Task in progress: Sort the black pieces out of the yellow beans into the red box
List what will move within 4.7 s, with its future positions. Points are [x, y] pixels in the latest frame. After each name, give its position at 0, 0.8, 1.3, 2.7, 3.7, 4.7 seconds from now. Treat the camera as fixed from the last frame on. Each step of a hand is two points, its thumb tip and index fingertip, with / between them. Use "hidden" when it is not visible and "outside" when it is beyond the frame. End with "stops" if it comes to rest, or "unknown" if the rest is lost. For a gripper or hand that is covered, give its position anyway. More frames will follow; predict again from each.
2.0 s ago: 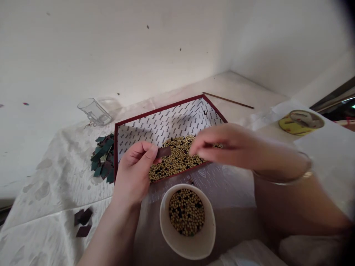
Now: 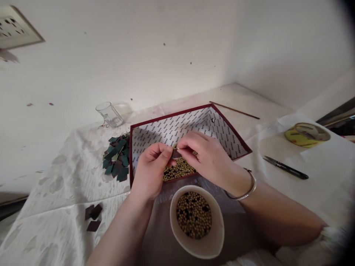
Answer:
right hand: [181, 149]/[181, 153] [178, 151]/[177, 156] [182, 149]/[179, 154] [192, 162]/[188, 158] [198, 166]/[194, 170] [181, 154]/[182, 159]

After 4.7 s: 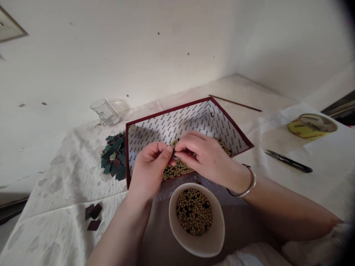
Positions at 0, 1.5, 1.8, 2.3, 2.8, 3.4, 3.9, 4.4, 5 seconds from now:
small dark brown flat piece: [174, 154] [164, 144] [154, 141] [161, 142] [161, 140] hidden hidden hidden [145, 190]
left hand: [173, 147]/[172, 154] [155, 144]/[156, 148] [147, 146]/[148, 145] [153, 144]/[154, 146] [155, 143]/[155, 142] [147, 196]/[143, 190] [149, 196]/[149, 192] [137, 200]/[138, 197] [138, 193]/[140, 192]
right hand: [178, 152]/[179, 157] [185, 151]/[185, 152] [177, 132]/[177, 132] [177, 125]/[179, 128] [210, 135]/[209, 141] [216, 158]/[214, 161] [214, 160]/[212, 162] [217, 157]/[214, 159] [245, 141]/[224, 139]

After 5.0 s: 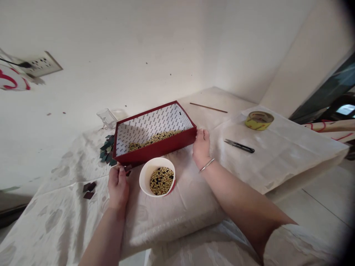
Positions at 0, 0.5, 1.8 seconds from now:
right hand: [200, 131]/[190, 132] [205, 126]/[201, 127] unknown

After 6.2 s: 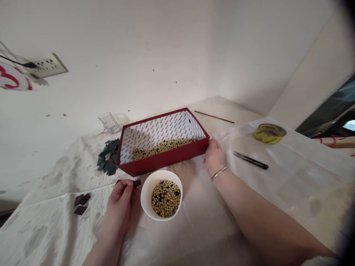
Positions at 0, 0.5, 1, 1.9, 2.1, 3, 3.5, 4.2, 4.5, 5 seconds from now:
small dark brown flat piece: [136, 183] [136, 183] [136, 183] [148, 169] [151, 171] [152, 176] [153, 178] stops
left hand: [134, 182]/[132, 185] [134, 182]/[132, 185] [133, 181]/[132, 184] [141, 172]/[142, 174] [145, 176]/[147, 175] [150, 183]/[150, 181] [152, 185]/[152, 185] stops

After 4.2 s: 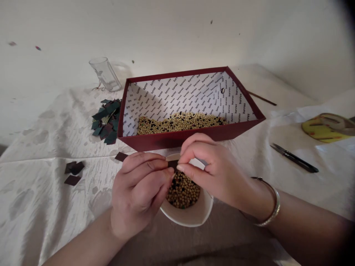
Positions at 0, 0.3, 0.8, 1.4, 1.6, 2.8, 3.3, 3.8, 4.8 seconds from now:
small dark brown flat piece: [172, 165] [173, 164] [173, 165] [177, 165] [174, 161] [172, 166] [179, 173] [178, 172] [176, 172]
left hand: [169, 174]/[175, 178] [169, 175]/[175, 179] [169, 175]/[173, 178] [169, 173]/[174, 177] [165, 170]/[170, 172] [166, 166]/[169, 167] [168, 172]/[172, 177] [168, 172]/[171, 178] [165, 168]/[168, 175]
right hand: [181, 162]/[183, 166] [182, 162]/[184, 168] [183, 162]/[185, 167] [186, 156]/[188, 160] [187, 158]/[189, 163] [178, 163]/[177, 166] [204, 109]/[203, 113] [197, 129]/[198, 124] [176, 151]/[183, 156]

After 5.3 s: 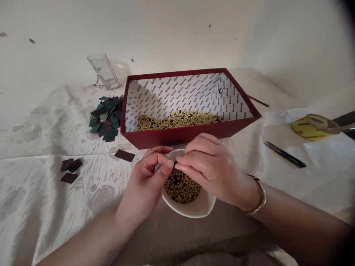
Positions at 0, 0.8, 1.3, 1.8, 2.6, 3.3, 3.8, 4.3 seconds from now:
right hand: [178, 162]/[180, 167] [186, 152]/[189, 159] [213, 110]/[209, 115] [201, 120]/[200, 120] [173, 165]/[183, 170] [182, 159]/[188, 163] [216, 107]/[215, 112] unknown

